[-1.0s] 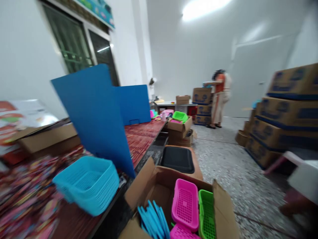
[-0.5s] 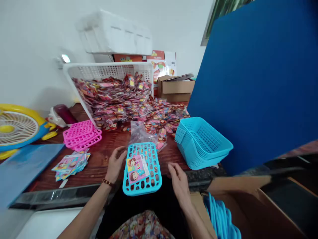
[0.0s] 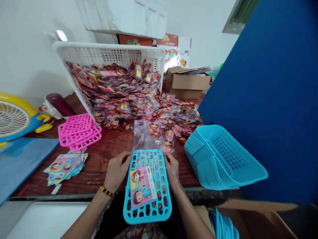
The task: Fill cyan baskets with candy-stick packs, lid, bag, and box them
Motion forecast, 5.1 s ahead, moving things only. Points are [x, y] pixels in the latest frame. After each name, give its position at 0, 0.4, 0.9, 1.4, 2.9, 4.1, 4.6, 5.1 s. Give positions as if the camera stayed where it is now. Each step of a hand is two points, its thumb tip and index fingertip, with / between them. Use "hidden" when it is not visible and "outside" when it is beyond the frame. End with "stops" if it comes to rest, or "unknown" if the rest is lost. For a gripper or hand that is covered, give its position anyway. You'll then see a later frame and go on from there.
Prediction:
cyan lidded basket with cartoon label: [148, 185] [147, 187] [147, 188] [147, 186] [145, 196] [146, 199] [146, 202] [148, 205]
clear plastic bag: [147, 138] [147, 141] [147, 139] [149, 139] [150, 149] [152, 148] [150, 150] [150, 153]
left hand: [133, 157]/[134, 156] [124, 163]/[126, 165] [128, 164]/[130, 162] [130, 163]/[130, 163] [128, 178]/[126, 179] [137, 168]/[135, 170] [138, 176]/[138, 179] [136, 178]/[135, 187]
right hand: [163, 157]/[160, 157] [169, 163]/[167, 163] [169, 159]/[164, 158] [165, 159]/[160, 159] [167, 180]/[163, 177] [162, 175]/[162, 180] [165, 183]/[163, 189] [165, 188]/[163, 194]

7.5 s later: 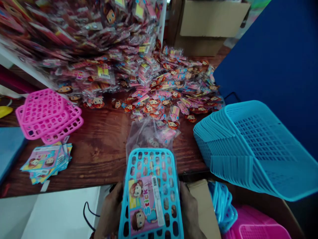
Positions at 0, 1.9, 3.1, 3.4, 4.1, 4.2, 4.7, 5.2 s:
cyan lidded basket with cartoon label: [151, 195] [156, 190] [139, 175] [137, 181] [135, 183] [137, 182] [137, 177] [122, 176]
clear plastic bag: [150, 149] [152, 170] [138, 167] [136, 174] [135, 176] [137, 176] [137, 171] [124, 175]
left hand: [131, 190]/[131, 183] [135, 219]/[141, 189] [113, 178]/[131, 164] [113, 180]/[133, 166] [120, 182]/[131, 168] [120, 181]/[130, 167] [120, 189]/[127, 168] [110, 203]/[118, 178]

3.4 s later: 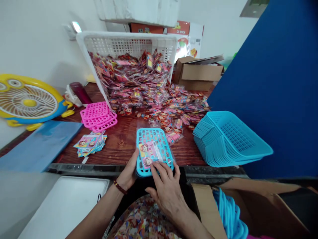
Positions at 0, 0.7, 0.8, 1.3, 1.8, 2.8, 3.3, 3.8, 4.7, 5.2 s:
cyan lidded basket with cartoon label: [154, 152] [153, 152] [154, 153] [154, 152] [143, 152] [147, 151] [147, 153] [138, 162] outside [52, 238]
clear plastic bag: [154, 147] [153, 147] [154, 149] [153, 149] [145, 150] [149, 153] [147, 153] [137, 164] outside [51, 238]
left hand: [140, 148]/[150, 149] [143, 152]/[148, 150] [143, 152]/[147, 150] [143, 154]/[145, 150] [136, 163]/[138, 156] [135, 164]/[138, 156] [138, 167]/[138, 156] [116, 169]/[123, 160] outside outside/[58, 238]
right hand: [144, 186]/[148, 166] [166, 168]/[165, 161] [169, 173]/[165, 169] [163, 171]/[156, 170] [160, 169]/[155, 172] [173, 166]/[170, 165] [164, 158]/[157, 156] [153, 167]/[152, 160] [75, 199]/[75, 186] [92, 161]/[94, 157]

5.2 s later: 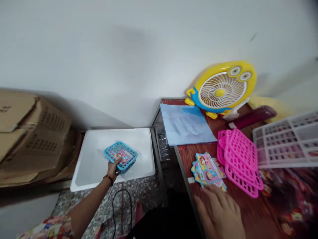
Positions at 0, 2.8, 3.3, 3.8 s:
cyan lidded basket with cartoon label: [121, 157] hidden [141, 143] [141, 144]
clear plastic bag: [121, 156] hidden [141, 143] [141, 143]

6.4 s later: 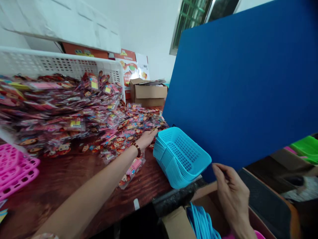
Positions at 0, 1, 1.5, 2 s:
left hand: [160, 129]/[161, 137] [158, 132]/[160, 129] [159, 134]/[161, 134] [162, 129]/[161, 134]
right hand: [211, 166]/[208, 165] [177, 169]/[182, 167] [179, 164]/[185, 174] [182, 157]/[182, 163]

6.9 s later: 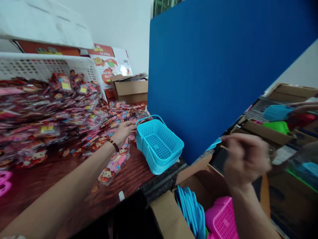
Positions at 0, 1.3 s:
empty cyan basket with handles: [160, 141] [153, 138]
left hand: [141, 126]/[139, 125] [135, 129]/[139, 124]
right hand: [220, 143]/[217, 140] [152, 149]/[157, 154]

